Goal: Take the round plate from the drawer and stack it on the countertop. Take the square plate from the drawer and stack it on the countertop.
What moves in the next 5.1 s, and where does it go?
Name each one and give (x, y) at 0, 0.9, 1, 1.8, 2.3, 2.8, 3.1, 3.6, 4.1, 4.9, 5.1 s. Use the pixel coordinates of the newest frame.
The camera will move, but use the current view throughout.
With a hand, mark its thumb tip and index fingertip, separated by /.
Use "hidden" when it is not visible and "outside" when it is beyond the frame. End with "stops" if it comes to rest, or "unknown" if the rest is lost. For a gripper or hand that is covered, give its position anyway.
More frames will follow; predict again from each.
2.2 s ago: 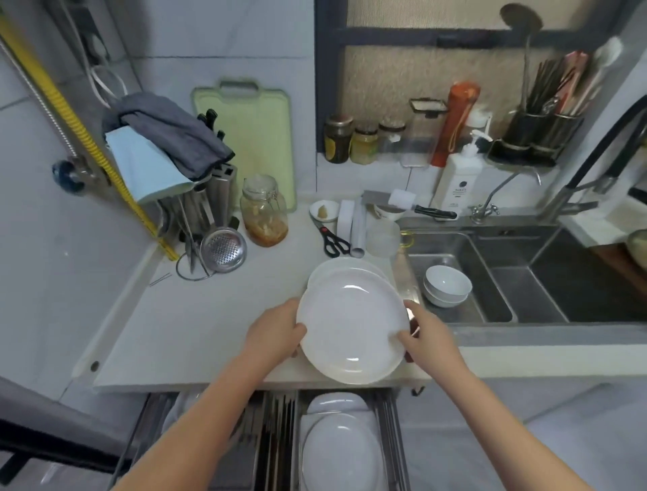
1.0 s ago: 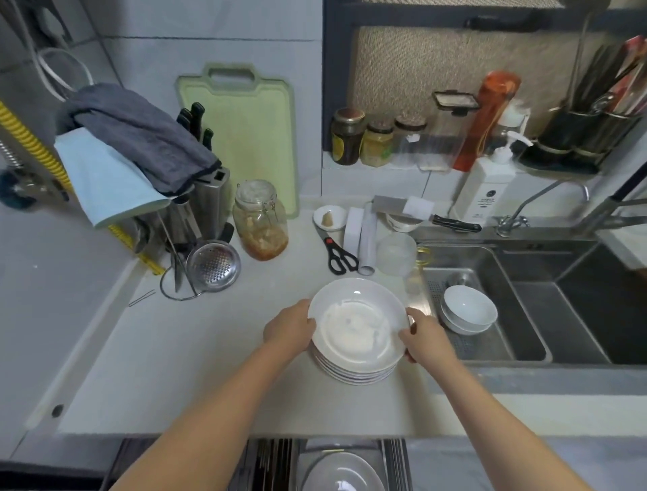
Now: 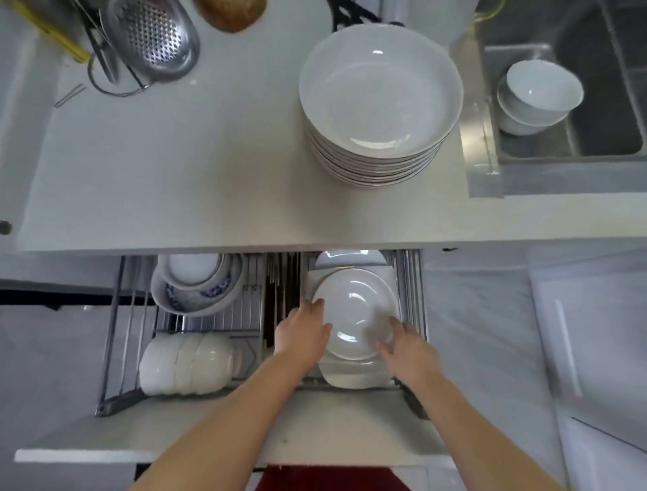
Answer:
round white plate: (355, 313) (353, 310) (354, 311) (377, 344) (417, 163) (396, 42) (385, 77) (386, 76) (387, 86) stops
left hand: (328, 320)/(320, 298) (303, 309)/(306, 285) (303, 308)/(305, 283) (300, 314)/(301, 310) (298, 142)/(292, 136) (299, 39)/(309, 45) (300, 66)/(308, 72) (300, 68)/(292, 77) (343, 293)/(328, 279) (306, 319)/(300, 296) (302, 320)/(295, 292)
right hand: (380, 336)/(390, 313) (397, 325)/(399, 311) (399, 327)/(400, 310) (440, 339)/(441, 308) (521, 179)/(522, 133) (490, 49)/(482, 38) (466, 79)/(465, 67) (450, 92)/(466, 79) (396, 293)/(400, 262) (399, 326)/(406, 303) (398, 327)/(404, 304)

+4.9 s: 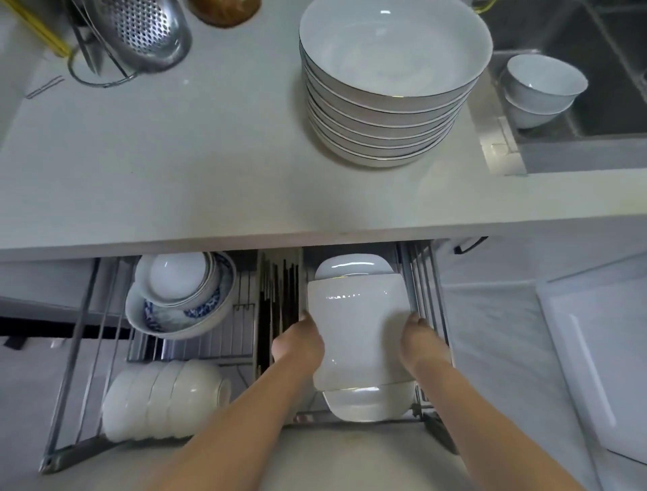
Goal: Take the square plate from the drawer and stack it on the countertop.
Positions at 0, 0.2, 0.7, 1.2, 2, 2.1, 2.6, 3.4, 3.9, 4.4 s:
square white plate: (361, 331) (361, 332) (358, 332) (295, 361) (35, 176) (61, 152) (146, 145) stops
left hand: (308, 334)/(299, 309) (302, 336)/(293, 305) (301, 338)/(294, 310) (223, 372)/(210, 347) outside outside (61, 137)/(71, 138) (67, 176)/(66, 160) (239, 319)/(219, 289) (312, 331)/(290, 319)
right hand: (416, 338)/(420, 312) (413, 339)/(418, 313) (419, 330)/(421, 310) (384, 336)/(375, 323) (188, 132)/(173, 129) (196, 114)/(183, 115) (233, 124)/(228, 123) (223, 147)/(239, 157) (323, 306)/(333, 289) (388, 328)/(409, 316)

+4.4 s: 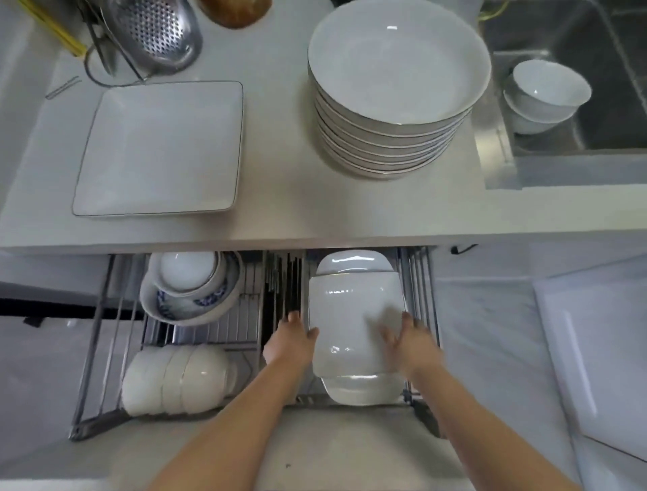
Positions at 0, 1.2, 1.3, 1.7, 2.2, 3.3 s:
square white plate: (358, 324) (308, 350) (290, 362) (188, 378) (19, 204) (150, 152)
left hand: (313, 324)/(294, 312) (237, 341)/(247, 338) (216, 354)/(227, 345) (73, 378)/(110, 365) outside (55, 124)/(79, 136)
right hand: (384, 324)/(405, 313) (370, 334)/(365, 330) (358, 344)/(351, 338) (282, 349)/(277, 349) (148, 180)/(146, 182) (240, 143)/(223, 144)

